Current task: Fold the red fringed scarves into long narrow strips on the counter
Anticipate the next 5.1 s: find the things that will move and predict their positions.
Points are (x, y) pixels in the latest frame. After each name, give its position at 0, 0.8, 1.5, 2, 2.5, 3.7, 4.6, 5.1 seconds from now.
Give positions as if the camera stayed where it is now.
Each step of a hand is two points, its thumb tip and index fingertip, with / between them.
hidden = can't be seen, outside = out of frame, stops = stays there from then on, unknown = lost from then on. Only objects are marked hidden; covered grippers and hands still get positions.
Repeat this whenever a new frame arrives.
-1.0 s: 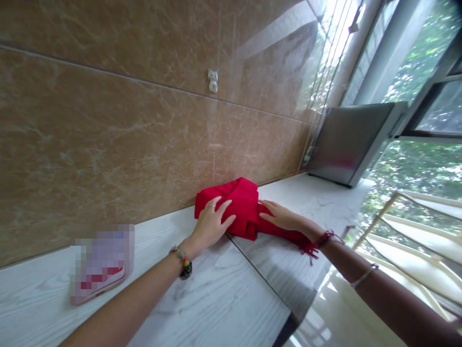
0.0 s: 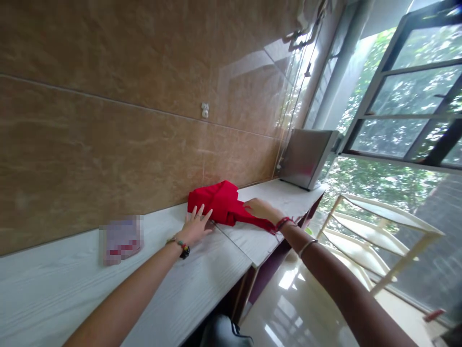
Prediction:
loose red fringed scarf: hidden hidden hidden hidden outside outside outside (19, 312)
left hand: (211, 231)/(211, 211) outside unknown
right hand: (247, 208)/(246, 210) (77, 286)/(89, 282) outside outside (113, 279)/(114, 283) (46, 254)/(49, 265) (62, 257)/(60, 262) (138, 194)/(137, 195)

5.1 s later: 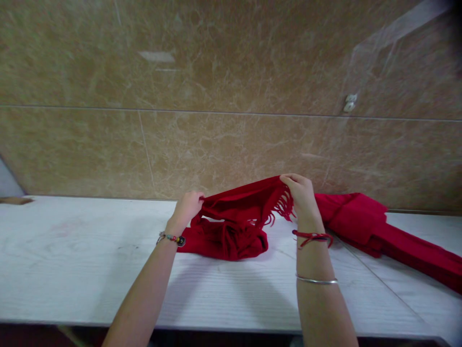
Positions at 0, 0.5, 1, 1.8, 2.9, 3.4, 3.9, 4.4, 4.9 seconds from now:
loose red fringed scarf: (232, 222) (230, 235) (245, 222) (224, 225) (235, 233) (245, 221) (241, 228) (242, 226) (256, 241)
left hand: (202, 201)/(206, 203) (224, 202)/(223, 210) (204, 197)/(207, 196) (223, 196)/(222, 198) (220, 206)/(223, 206) (212, 203)/(215, 206) (219, 203)/(220, 208) (218, 204)/(220, 206) (218, 203)/(223, 203)
right hand: (281, 178)/(276, 179) (230, 212)/(227, 210) (267, 178)/(264, 180) (234, 215)/(228, 199) (225, 214)/(220, 207) (271, 193)/(267, 185) (238, 199)/(231, 197) (242, 190)/(234, 190) (242, 213)/(237, 193)

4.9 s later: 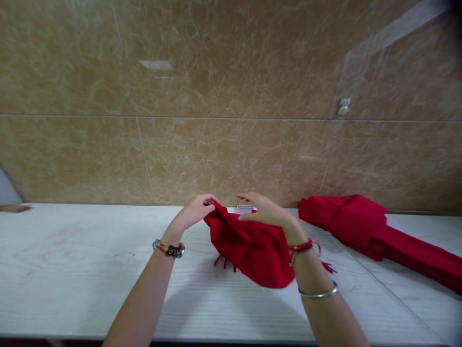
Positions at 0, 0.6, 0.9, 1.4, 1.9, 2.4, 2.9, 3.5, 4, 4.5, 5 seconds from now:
loose red fringed scarf: (254, 246) (249, 233) (271, 235) (257, 246) (259, 236) (249, 245) (259, 224) (239, 253) (254, 227) (238, 242) (253, 226)
left hand: (216, 208)/(220, 207) (207, 206)/(213, 206) (210, 208)/(215, 207) (241, 213)/(244, 210) (227, 198)/(229, 203) (231, 203)/(232, 202) (197, 201)/(206, 199) (214, 211)/(218, 214) (205, 204)/(210, 207) (223, 210)/(224, 213) (205, 206)/(205, 209)
right hand: (240, 218)/(235, 197) (258, 182)/(256, 186) (277, 181)/(276, 184) (249, 195)/(246, 198) (268, 190)/(265, 194) (240, 201)/(238, 204) (287, 172)/(282, 176) (220, 221)/(218, 216) (272, 179)/(268, 182) (226, 218)/(222, 208) (282, 177)/(279, 178)

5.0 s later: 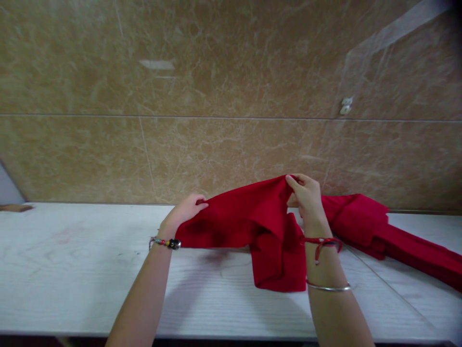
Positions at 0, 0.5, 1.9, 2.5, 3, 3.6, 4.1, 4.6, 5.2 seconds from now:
loose red fringed scarf: (256, 225) (245, 238) (263, 242) (267, 241) (263, 243) (266, 238) (261, 230) (265, 234) (261, 241)
left hand: (208, 205)/(208, 208) (223, 206)/(223, 208) (256, 225)/(242, 207) (234, 222)/(232, 198) (251, 217)/(238, 198) (241, 214)/(229, 193) (211, 199)/(210, 186) (202, 197)/(199, 180) (230, 203)/(218, 179)
right hand: (284, 177)/(282, 178) (234, 206)/(231, 207) (257, 191)/(249, 190) (269, 188)/(265, 193) (253, 187)/(254, 193) (261, 179)/(262, 184) (270, 180)/(269, 183) (280, 192)/(279, 195) (238, 198)/(241, 198)

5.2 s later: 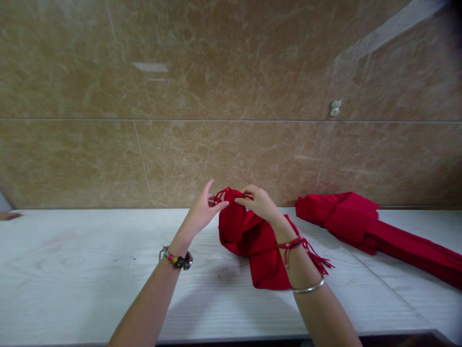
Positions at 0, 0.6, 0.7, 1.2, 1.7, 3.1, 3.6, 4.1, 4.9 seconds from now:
loose red fringed scarf: (258, 241) (264, 244) (265, 245) (265, 244) (267, 238) (248, 241) (245, 251) stops
left hand: (227, 204)/(214, 181) (233, 208)/(225, 182) (236, 212)/(229, 184) (229, 221)/(233, 195) (238, 211)/(237, 210) (231, 211)/(228, 211) (224, 211)/(225, 214) (222, 208)/(222, 211) (221, 209)/(224, 215)
right hand: (235, 200)/(237, 199) (255, 209)/(247, 196) (248, 216)/(238, 200) (247, 206)/(249, 206) (252, 189)/(253, 189) (272, 181)/(273, 182) (239, 216)/(232, 207) (235, 214)/(233, 214) (234, 215)/(229, 203)

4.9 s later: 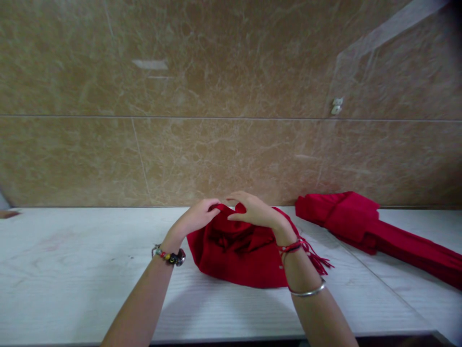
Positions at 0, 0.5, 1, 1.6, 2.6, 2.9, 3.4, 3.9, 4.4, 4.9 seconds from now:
loose red fringed scarf: (243, 248) (253, 229) (259, 248) (250, 240) (259, 244) (259, 239) (253, 228) (237, 234) (230, 246) (237, 230)
left hand: (220, 208)/(223, 214) (189, 203)/(196, 205) (252, 217)/(244, 207) (228, 207)/(227, 206) (258, 224)/(246, 212) (240, 212)/(242, 212) (204, 209)/(207, 208) (174, 214)/(180, 213) (204, 205)/(205, 212) (185, 197)/(189, 199)
right hand: (232, 215)/(228, 202) (277, 174)/(272, 177) (245, 188)/(241, 191) (258, 180)/(255, 184) (253, 180)/(251, 186) (259, 176)/(255, 183) (289, 164)/(283, 172) (295, 187)/(294, 192) (217, 214)/(212, 207) (264, 175)/(261, 181)

